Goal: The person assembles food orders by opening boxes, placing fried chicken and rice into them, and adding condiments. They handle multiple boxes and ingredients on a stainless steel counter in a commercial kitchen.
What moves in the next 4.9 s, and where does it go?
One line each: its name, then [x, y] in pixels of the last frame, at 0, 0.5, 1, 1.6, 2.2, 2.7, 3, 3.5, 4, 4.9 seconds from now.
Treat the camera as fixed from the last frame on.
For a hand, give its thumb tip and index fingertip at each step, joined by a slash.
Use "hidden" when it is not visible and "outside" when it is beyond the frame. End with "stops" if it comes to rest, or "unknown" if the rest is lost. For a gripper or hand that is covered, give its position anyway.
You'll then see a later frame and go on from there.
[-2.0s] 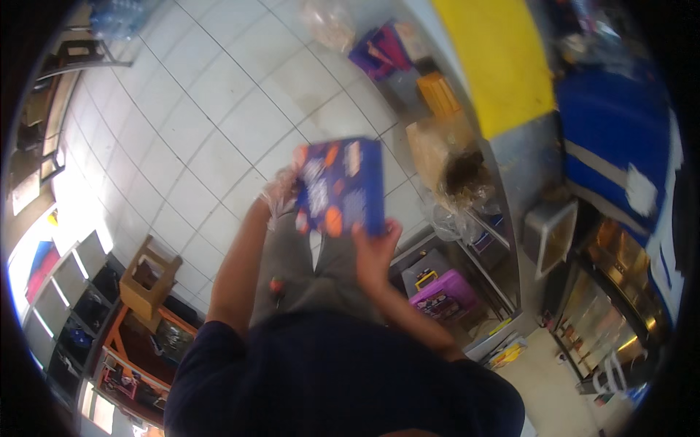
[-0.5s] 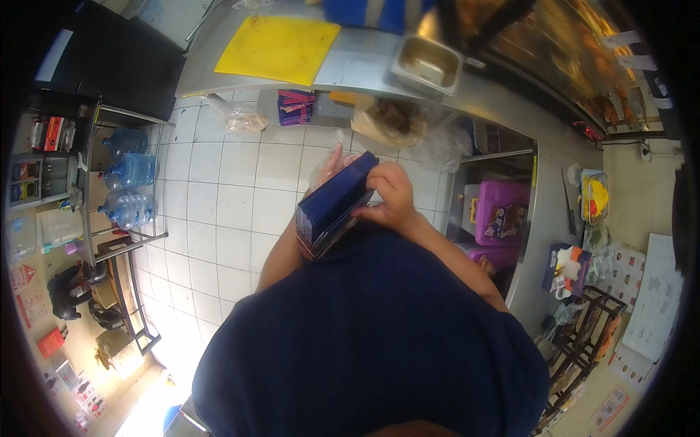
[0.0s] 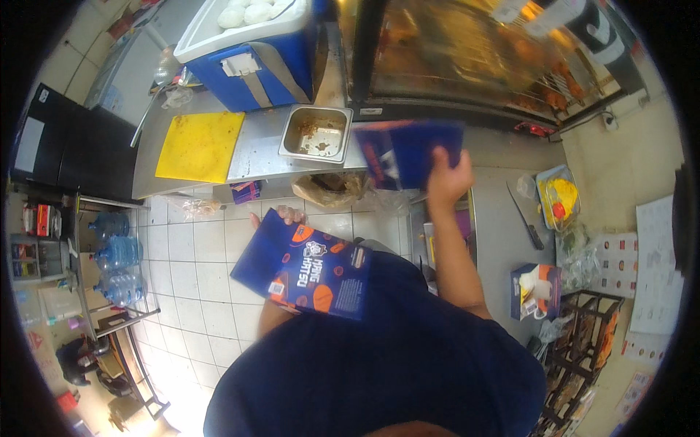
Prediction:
stack of flat blue boxes: [303, 265] [313, 249] [335, 221] [367, 241] [315, 259] [294, 254] [290, 240] [279, 182] stops
blue takeaway box: [409, 155] [374, 211] [425, 222] [420, 178] [512, 234] [512, 253] stops
blue takeaway box: hidden hidden [387, 236] [405, 226] [535, 235] hidden hidden hidden hidden hidden
left hand: [251, 214]/[284, 218] [270, 198]/[302, 203] [324, 158]/[358, 174] [345, 172]/[359, 175] [284, 216]/[315, 209] [270, 275]/[284, 273] [277, 286]/[282, 288] [297, 346]/[301, 351] [267, 285]/[270, 287] [303, 262]/[302, 264]
right hand: [434, 147]/[444, 154] [368, 197]/[365, 211] [410, 180]/[402, 193] [392, 172]/[379, 178] [517, 251]/[532, 261] [308, 268]/[317, 245] [307, 239]/[310, 235] [303, 215]/[316, 213] [320, 287]/[331, 268] [360, 302]/[373, 298]

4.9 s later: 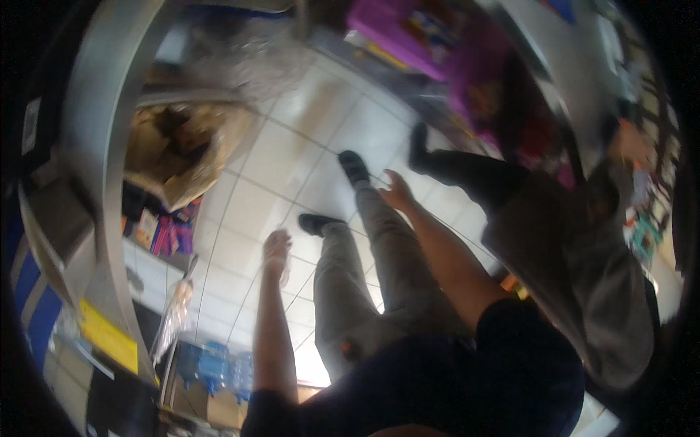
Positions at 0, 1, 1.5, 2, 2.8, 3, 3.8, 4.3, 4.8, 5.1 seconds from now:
left hand: [283, 233]/[285, 232] [322, 245]/[325, 245] [301, 273]/[303, 272] [351, 350]/[361, 347] [357, 360]/[359, 347] [409, 312]/[412, 299] [394, 396]/[394, 388] [326, 318]/[333, 308] [416, 381]/[417, 371] [373, 416]/[370, 413]
right hand: [377, 190]/[385, 169] [291, 274]/[305, 236] [333, 296]/[330, 257] [415, 226]/[418, 189] [259, 303]/[242, 296] [260, 306]/[250, 297] [298, 362]/[297, 366] [345, 398]/[345, 396] [347, 403]/[349, 400] [317, 420]/[317, 419]

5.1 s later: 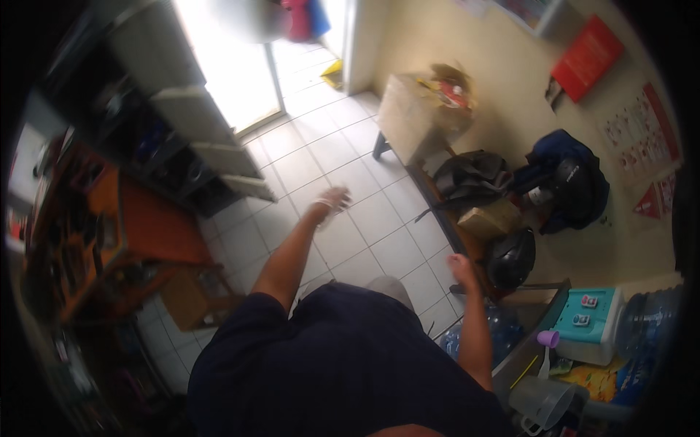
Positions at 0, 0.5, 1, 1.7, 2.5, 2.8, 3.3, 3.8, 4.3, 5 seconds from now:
stack of flat red boxes: [451, 93] [451, 93] [447, 105] [457, 86] [314, 232] [297, 387] outside outside outside hidden
left hand: [346, 187]/[349, 195] [391, 171]/[380, 175] [356, 175]/[357, 183] [418, 115]/[411, 125] [285, 243]/[276, 239] [309, 409]/[285, 383] outside outside outside outside
right hand: [449, 268]/[453, 251] [446, 94]/[447, 94] [437, 108]/[438, 117] [460, 98]/[464, 93] [317, 202]/[288, 186] [237, 407]/[227, 419] outside outside outside unknown

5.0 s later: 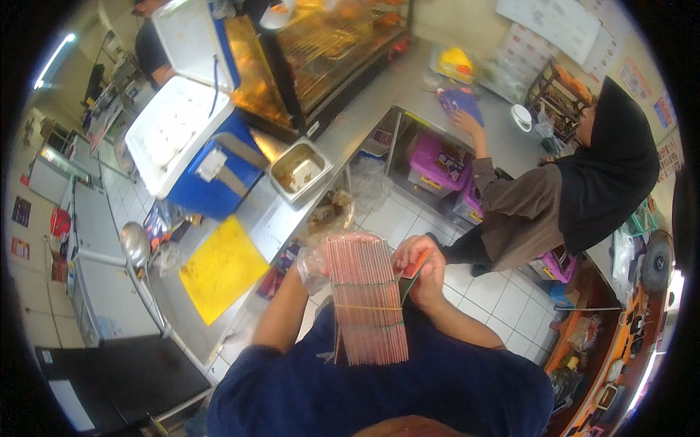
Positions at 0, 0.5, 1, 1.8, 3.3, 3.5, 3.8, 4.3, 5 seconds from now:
stack of flat red boxes: [366, 302] [359, 215] [344, 178] [390, 232] hidden hidden hidden hidden [448, 153]
flat red and white box: [411, 275] [406, 87] [438, 107] [438, 101] stops
yellow and cream takeaway box: hidden hidden hidden hidden [267, 221] [267, 221] [264, 215] [248, 199] [408, 190]
left hand: [356, 247]/[374, 247] [330, 163]/[347, 163] [298, 195]/[310, 188] [376, 229]/[371, 236] [346, 330]/[341, 326] [360, 362]/[354, 360] [430, 366]/[423, 363] [403, 370]/[404, 369] [396, 221]/[391, 219]
right hand: [430, 258]/[413, 259] [437, 58]/[439, 75] [424, 110]/[436, 102] [403, 238]/[405, 230] [323, 276]/[321, 269] [284, 236]/[282, 229] [270, 219]/[266, 209] [267, 204]/[267, 199] [438, 213]/[433, 199]

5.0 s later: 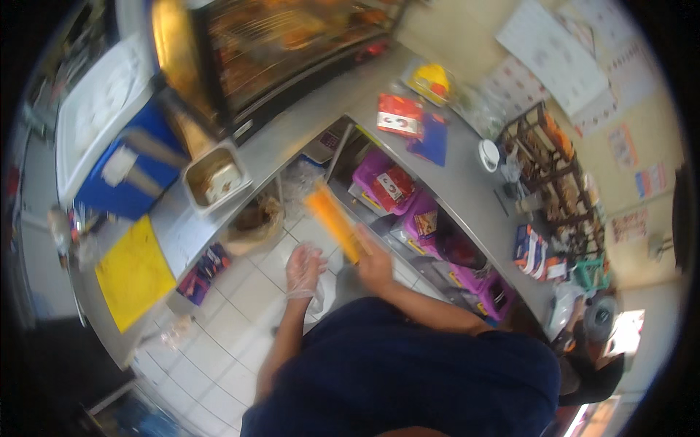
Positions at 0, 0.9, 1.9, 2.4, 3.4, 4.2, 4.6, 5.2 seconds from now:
blue takeaway box: [431, 140] [455, 141] [375, 139] [325, 157] [326, 85] stops
blue takeaway box: [417, 143] [417, 143] [417, 143] [417, 143] [429, 147] [449, 129] [382, 128] [343, 106]
yellow and cream takeaway box: [334, 222] [485, 184] stops
left hand: [315, 252]/[311, 246] [400, 154]/[392, 141] [327, 162]/[310, 145] [282, 161]/[277, 156] [413, 152]/[408, 144] [404, 136]/[398, 125] [393, 144]/[388, 133] [330, 112]/[313, 101]
right hand: [365, 253]/[362, 235] [434, 157]/[464, 155] [379, 149]/[380, 124] [356, 149]/[341, 137] [437, 149]/[439, 146] [430, 148]/[443, 118] [394, 184]/[387, 131] [358, 106]/[348, 102]

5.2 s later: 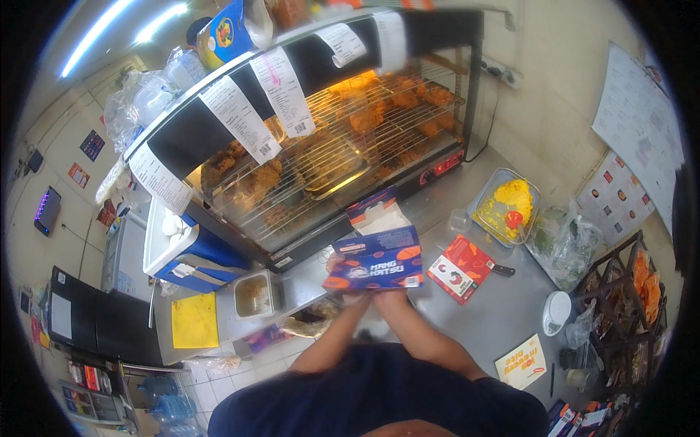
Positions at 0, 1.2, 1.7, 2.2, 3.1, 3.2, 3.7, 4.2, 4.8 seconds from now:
blue takeaway box: [374, 260] [372, 299] [355, 303] [310, 255] [334, 243] stops
yellow and cream takeaway box: [521, 363] [521, 363] [521, 363] [521, 363] [472, 307] [458, 304] [428, 337] [421, 305] [413, 312]
left hand: [353, 269]/[345, 250] [358, 317]/[332, 280] [329, 327]/[323, 300] [302, 297]/[302, 282] [468, 317]/[470, 310] [455, 323]/[456, 315] [410, 303]/[414, 302] [411, 309]/[411, 306] [373, 321]/[370, 302]
right hand: [398, 257]/[391, 249] [405, 291]/[400, 276] [390, 290]/[385, 281] [409, 291]/[420, 278] [461, 346]/[478, 319] [457, 344]/[477, 310] [434, 350]/[433, 334] [416, 347]/[410, 342] [438, 306]/[441, 291]

